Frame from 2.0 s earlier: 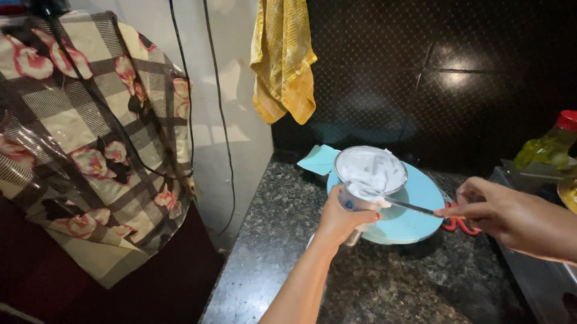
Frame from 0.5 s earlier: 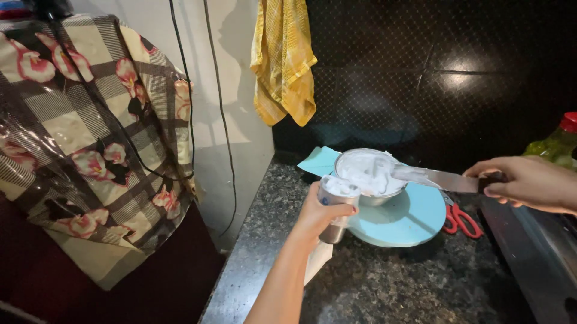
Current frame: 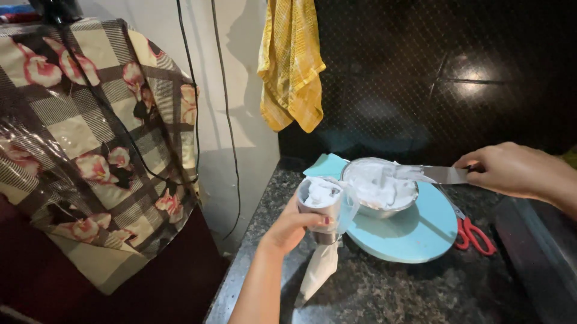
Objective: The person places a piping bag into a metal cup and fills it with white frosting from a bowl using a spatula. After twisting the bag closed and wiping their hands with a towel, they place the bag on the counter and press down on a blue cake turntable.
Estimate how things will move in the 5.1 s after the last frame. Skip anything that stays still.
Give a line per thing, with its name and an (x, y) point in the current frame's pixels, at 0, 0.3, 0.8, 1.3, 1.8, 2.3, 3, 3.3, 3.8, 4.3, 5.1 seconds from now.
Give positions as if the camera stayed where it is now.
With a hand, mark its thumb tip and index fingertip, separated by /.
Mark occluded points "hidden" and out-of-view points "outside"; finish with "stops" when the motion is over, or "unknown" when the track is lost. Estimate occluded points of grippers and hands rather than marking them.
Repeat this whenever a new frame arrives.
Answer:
metal cup: (323, 218) (324, 221) (332, 225) (348, 233) (349, 229) (347, 226) (351, 233) (352, 234) (354, 235) (344, 225) (364, 188)
clear plastic piping bag: (323, 193) (323, 193) (331, 194) (342, 201) (342, 197) (342, 194) (349, 200) (351, 200) (355, 202) (353, 194) (377, 162)
black-handled icing spatula: (455, 176) (449, 177) (442, 185) (442, 193) (456, 183) (437, 175) (423, 198) (423, 201) (426, 198) (449, 178) (438, 184)
left hand: (323, 221)/(325, 183) (326, 215)/(324, 184) (330, 213)/(338, 193) (342, 218)/(348, 198) (344, 215)/(351, 195) (341, 211)/(352, 192) (347, 216)/(358, 200) (351, 217)/(359, 200) (355, 221)/(363, 204) (360, 218)/(349, 193) (387, 198)/(362, 161)
right hand: (472, 177)/(465, 170) (463, 179)/(461, 175) (458, 181)/(449, 178) (455, 187)/(467, 194) (470, 179)/(461, 180) (453, 173)/(450, 176) (432, 197)/(428, 198) (431, 201)/(430, 211) (433, 197)/(424, 202) (462, 186)/(457, 186) (460, 201)/(445, 187)

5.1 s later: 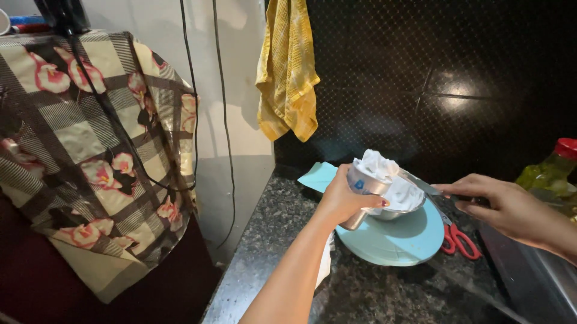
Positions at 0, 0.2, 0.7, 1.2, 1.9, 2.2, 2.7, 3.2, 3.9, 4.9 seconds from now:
metal cup: (362, 194) (363, 195) (361, 197) (354, 182) (359, 185) (359, 182) (368, 198) (370, 215) (369, 215) (346, 198)
clear plastic piping bag: (374, 169) (374, 169) (370, 171) (363, 166) (366, 168) (366, 165) (382, 173) (387, 188) (388, 187) (351, 167)
black-handled icing spatula: (433, 191) (433, 192) (416, 196) (444, 177) (432, 192) (414, 194) (456, 175) (426, 185) (429, 185) (408, 185)
left hand: (384, 204)/(359, 168) (386, 203)/(360, 168) (386, 199)/(358, 168) (375, 196)/(348, 158) (382, 203)/(352, 164) (383, 196)/(352, 157) (382, 208)/(378, 166) (379, 217)/(385, 177) (377, 216)/(386, 181) (361, 189)/(354, 168)
right hand: (454, 207)/(440, 193) (455, 207)/(438, 192) (443, 218)/(416, 195) (465, 198)/(449, 179) (443, 206)/(437, 193) (430, 218)/(418, 199) (469, 181)/(460, 170) (437, 186)/(427, 180) (442, 186)/(430, 177) (437, 213)/(408, 189)

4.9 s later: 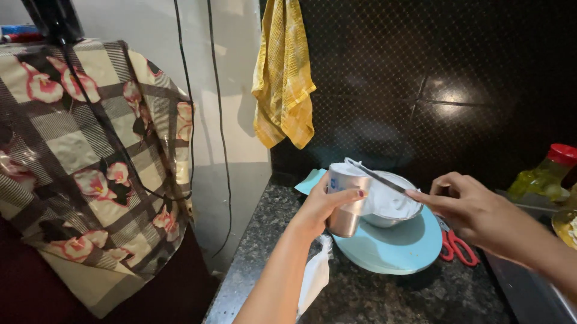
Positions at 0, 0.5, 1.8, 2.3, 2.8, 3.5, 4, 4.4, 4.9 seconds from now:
metal cup: (345, 205) (325, 197) (344, 218) (340, 212) (340, 213) (341, 222) (336, 210) (348, 211) (344, 206)
clear plastic piping bag: (350, 175) (320, 170) (337, 193) (335, 186) (336, 187) (342, 192) (343, 190) (355, 188) (349, 182)
black-handled icing spatula: (406, 192) (438, 192) (413, 211) (415, 187) (406, 200) (421, 190) (418, 190) (400, 205) (408, 216)
left hand: (360, 197)/(352, 176) (334, 186)/(326, 174) (338, 203)/(345, 196) (333, 196)/(341, 194) (331, 196)/(343, 194) (340, 209)/(344, 199) (354, 217)/(338, 188) (369, 220)/(346, 188) (363, 213)/(339, 188)
right hand: (435, 219)/(406, 196) (466, 202)/(449, 192) (425, 215)/(415, 216) (442, 197)/(439, 198) (420, 209)/(415, 210) (430, 199)/(422, 206) (432, 205)/(426, 193) (412, 228)/(399, 202) (430, 239)/(404, 212)

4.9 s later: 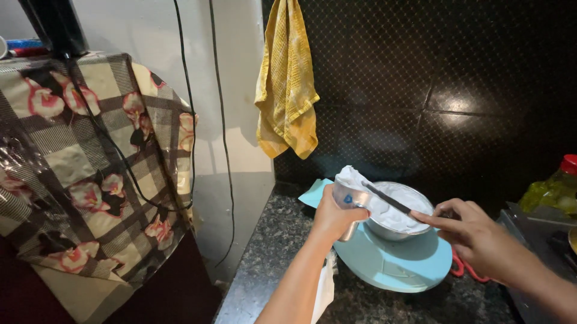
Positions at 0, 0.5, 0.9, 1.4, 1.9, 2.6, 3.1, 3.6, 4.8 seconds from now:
metal cup: (349, 207) (352, 202) (354, 206) (370, 238) (371, 260) (375, 294) (380, 301) (398, 318) (404, 323)
clear plastic piping bag: (353, 183) (359, 187) (360, 190) (377, 225) (375, 242) (378, 278) (384, 287) (402, 303) (408, 310)
black-handled icing spatula: (408, 212) (418, 196) (413, 191) (391, 197) (398, 217) stops
left hand: (368, 214)/(343, 189) (368, 220)/(343, 186) (375, 221)/(352, 190) (390, 260)/(368, 212) (387, 283)/(370, 234) (383, 318)/(372, 266) outside/(378, 271) (370, 293)/(377, 299) (370, 306)/(384, 300)
right hand: (436, 240)/(409, 213) (435, 219)/(419, 193) (417, 201)/(414, 190) (398, 214)/(396, 197) (410, 229)/(397, 218) (406, 274)/(392, 269) (412, 281)/(397, 277) (428, 299)/(415, 293) (430, 304)/(415, 295)

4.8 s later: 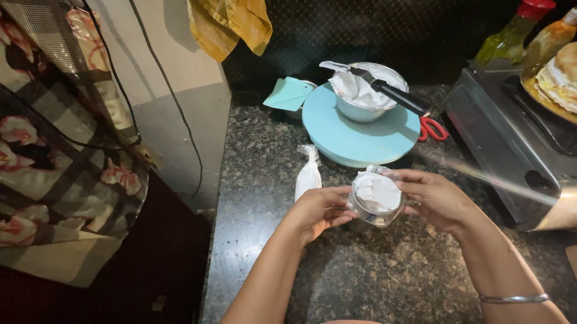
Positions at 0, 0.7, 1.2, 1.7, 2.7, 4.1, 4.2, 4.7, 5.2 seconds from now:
metal cup: (374, 205) (370, 217) (370, 214) (373, 214) hidden (370, 204) stops
clear plastic piping bag: (376, 193) (371, 195) (372, 199) (377, 195) (376, 185) (377, 119) (377, 119) (367, 120) (364, 113)
left hand: (342, 200)/(353, 191) (362, 224)/(360, 194) (377, 234)/(360, 186) (373, 229)/(358, 177) (393, 216)/(372, 164) (394, 137)/(349, 97) (393, 138)/(348, 96) (384, 145)/(338, 108) (379, 136)/(336, 104)
right hand: (396, 182)/(381, 178) (388, 180)/(377, 175) (388, 178)/(379, 173) (399, 167)/(391, 162) (401, 143)/(392, 138) (418, 126)/(409, 117) (421, 122)/(408, 116) (410, 118)/(401, 124) (402, 134)/(391, 124)

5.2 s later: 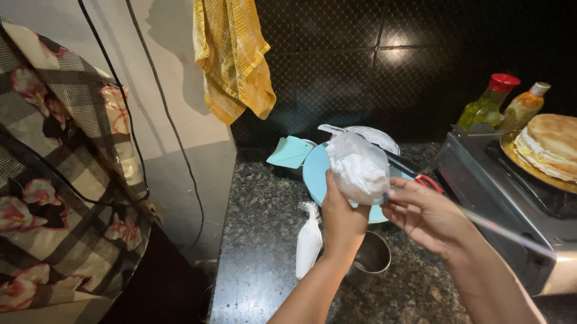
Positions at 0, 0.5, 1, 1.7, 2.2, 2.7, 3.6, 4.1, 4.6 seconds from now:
clear plastic piping bag: (360, 172) (369, 176) (367, 175) (360, 176) (358, 177) (367, 179) (373, 192) (374, 186) (367, 175)
left hand: (373, 193)/(334, 164) (386, 203)/(356, 161) (377, 198)/(341, 161) (366, 187)/(346, 161) (362, 195)/(341, 162) (363, 209)/(342, 168) (383, 229)/(379, 178) (375, 220)/(366, 181) (376, 209)/(349, 171)
right hand: (394, 191)/(383, 181) (414, 177)/(409, 167) (378, 206)/(394, 168) (366, 194)/(373, 188) (359, 194)/(366, 187) (392, 179)/(401, 174) (400, 177)/(390, 183) (423, 159)/(418, 154) (375, 188)/(382, 178)

